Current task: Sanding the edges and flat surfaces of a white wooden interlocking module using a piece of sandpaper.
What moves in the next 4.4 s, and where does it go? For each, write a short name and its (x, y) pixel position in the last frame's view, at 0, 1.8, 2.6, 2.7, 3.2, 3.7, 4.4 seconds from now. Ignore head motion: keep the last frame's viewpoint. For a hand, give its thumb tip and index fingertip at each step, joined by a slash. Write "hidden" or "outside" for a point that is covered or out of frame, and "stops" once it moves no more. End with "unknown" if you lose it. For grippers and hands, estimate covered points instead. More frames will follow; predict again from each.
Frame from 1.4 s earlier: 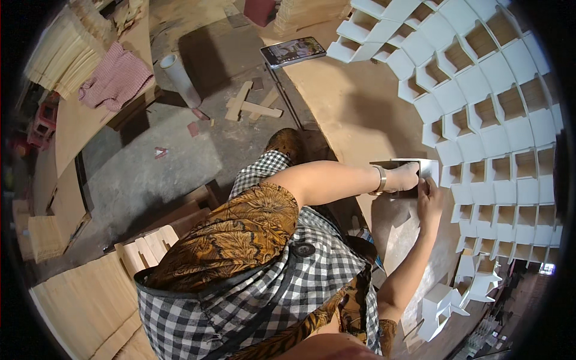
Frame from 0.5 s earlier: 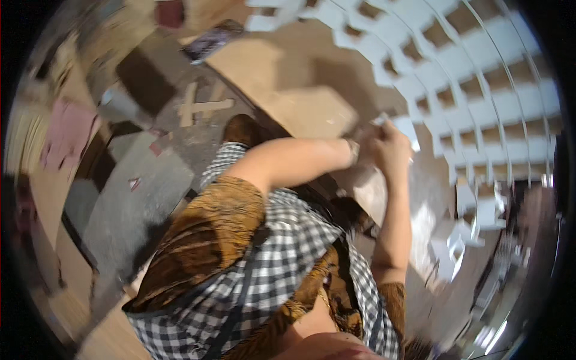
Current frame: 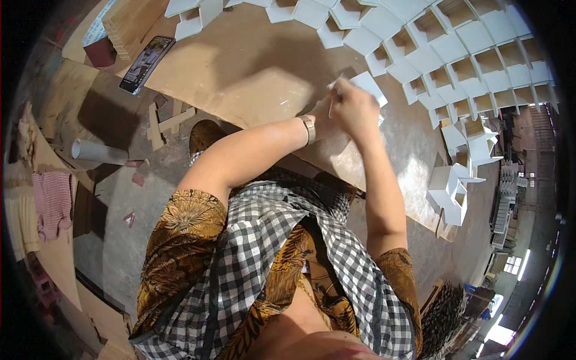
white wooden module: (367, 93) (365, 104) (362, 94) (358, 90) (330, 72) (318, 46) outside
piece of sandpaper: (337, 92) (343, 84) (403, 94) (393, 81) (369, 91) (338, 118) (374, 148)
left hand: (357, 117)/(364, 110) (352, 126)/(357, 108) (372, 101)/(367, 100) (367, 91)/(369, 94) (335, 62)/(345, 62) (317, 29)/(326, 27) outside
right hand: (338, 90)/(344, 89) (339, 83)/(341, 84) (412, 97)/(404, 90) (406, 89)/(394, 79) (377, 101)/(369, 85) (354, 118)/(348, 104) (360, 154)/(364, 139)

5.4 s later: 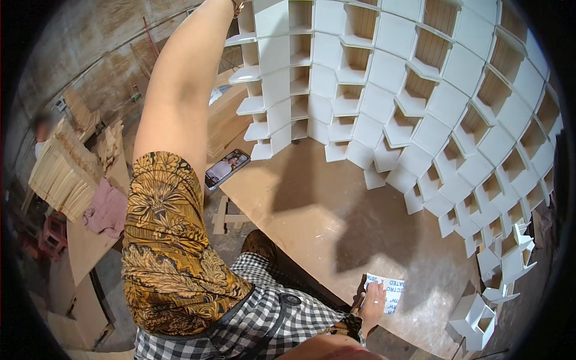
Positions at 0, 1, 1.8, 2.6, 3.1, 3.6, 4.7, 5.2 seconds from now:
left hand: outside outside outside (228, 1)/outside outside outside (260, 9)/(266, 9) (380, 146)/(400, 134)
right hand: (363, 293)/(372, 284) (366, 294)/(373, 287) (368, 295)/(375, 289) (368, 295)/(375, 288) (374, 289)/(380, 283) (375, 291)/(380, 285) (371, 300)/(381, 294) (355, 290)/(364, 280)

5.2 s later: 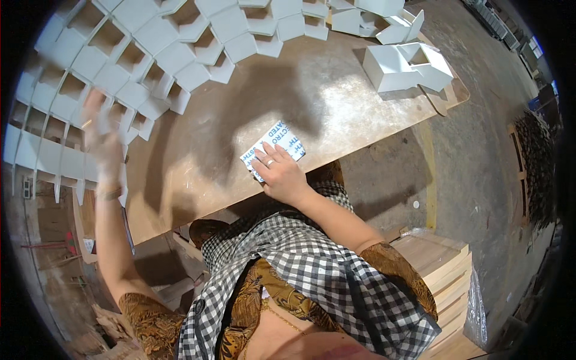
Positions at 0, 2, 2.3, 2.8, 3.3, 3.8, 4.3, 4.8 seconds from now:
white wooden module: (392, 68) (249, 124) (259, 125) (257, 138) (269, 127) (268, 129) (274, 121) (260, 147)
piece of sandpaper: (273, 150) (307, 105) (245, 82) (241, 128) (243, 120) (238, 130) (255, 83) (295, 64)
left hand: (109, 109)/(102, 89) (282, 148)/(278, 142) (289, 152)/(284, 138) (285, 146)/(272, 127) (284, 138)/(276, 119) (283, 139)/(277, 120) (287, 128)/(284, 113) (240, 160)/(241, 156)
right hand: (264, 175)/(256, 162) (309, 109)/(305, 96) (265, 90)/(245, 84) (258, 144)/(230, 138) (246, 112)/(233, 106) (249, 132)/(234, 126) (252, 92)/(259, 78) (307, 47)/(295, 54)

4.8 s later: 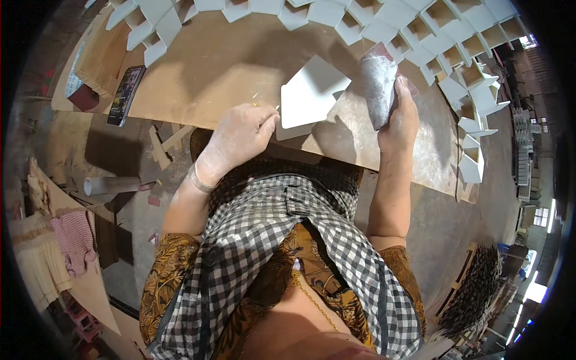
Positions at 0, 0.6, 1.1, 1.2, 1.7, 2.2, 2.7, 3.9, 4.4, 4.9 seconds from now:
white wooden module: (312, 95) (312, 95) (312, 95) (312, 95) (312, 95) (311, 87) (333, 82) stops
piece of sandpaper: (379, 84) (351, 74) (345, 70) (341, 70) (365, 74) (333, 68) (330, 119) (347, 73) (342, 98) (313, 147)
left hand: (271, 121)/(273, 117) (350, 95)/(357, 59) (344, 71)/(346, 70) (341, 70)/(342, 68) (260, 116)/(262, 113) (331, 101)/(343, 89) (346, 109)/(353, 94) (351, 108)/(358, 90) (350, 101)/(354, 89) (346, 107)/(353, 88)
right hand: (401, 82)/(386, 76) (405, 95)/(369, 73) (348, 84)/(344, 66) (342, 86)/(337, 66) (371, 84)/(372, 64) (351, 82)/(337, 62) (354, 117)/(334, 103) (362, 95)/(348, 76) (356, 114)/(341, 93) (340, 155)/(322, 134)

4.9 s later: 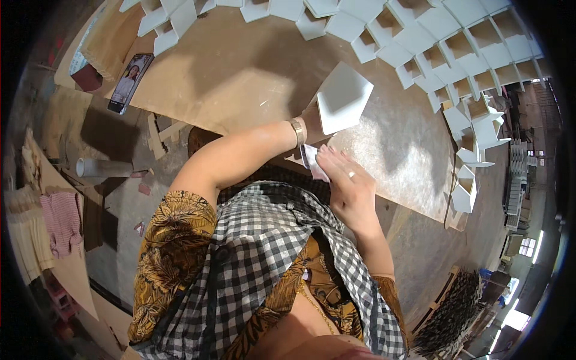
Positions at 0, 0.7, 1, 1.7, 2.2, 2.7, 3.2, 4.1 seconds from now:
white wooden module: (342, 99) (332, 103) (339, 100) (326, 102) (346, 108) (343, 105) (345, 117) (355, 111)
piece of sandpaper: (315, 162) (363, 85) (328, 125) (337, 86) (350, 99) (333, 141) (357, 94) (316, 138)
left hand: (351, 124)/(360, 106) (352, 113)/(353, 101) (341, 101)/(353, 108) (344, 118)/(351, 113) (348, 120)/(355, 111) (356, 121)/(362, 109) (362, 121)/(364, 98) (359, 128)/(368, 109)
right hand: (340, 173)/(327, 152) (373, 106)/(367, 87) (347, 140)/(339, 125) (354, 109)/(342, 92) (364, 117)/(356, 97) (354, 150)/(341, 127) (361, 98)/(358, 79) (336, 164)/(325, 138)

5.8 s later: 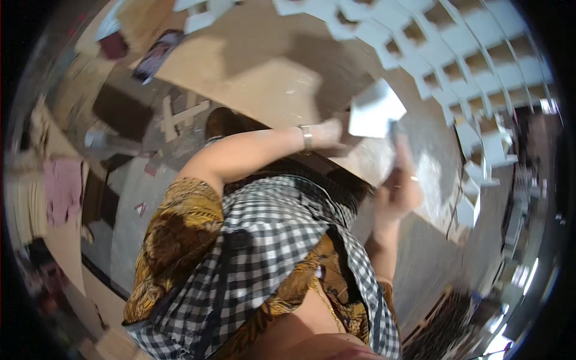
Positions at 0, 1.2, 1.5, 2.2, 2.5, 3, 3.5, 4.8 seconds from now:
white wooden module: (374, 110) (367, 95) (363, 91) (359, 92) (367, 86) (357, 92) (361, 91) (366, 97)
piece of sandpaper: (394, 135) (384, 80) (354, 111) (367, 95) (350, 78) (373, 93) (401, 126) (390, 75)
left hand: (367, 133)/(378, 124) (367, 118)/(369, 114) (366, 107)/(373, 109) (355, 121)/(362, 115) (349, 124)/(356, 117) (362, 115)/(367, 109) (365, 106)/(365, 97) (365, 124)/(375, 111)
right hand: (395, 165)/(396, 135) (391, 83)/(387, 70) (364, 118)/(355, 107) (372, 103)/(364, 93) (355, 97)/(351, 86) (380, 113)/(375, 104) (403, 139)/(409, 125) (397, 88)/(395, 76)

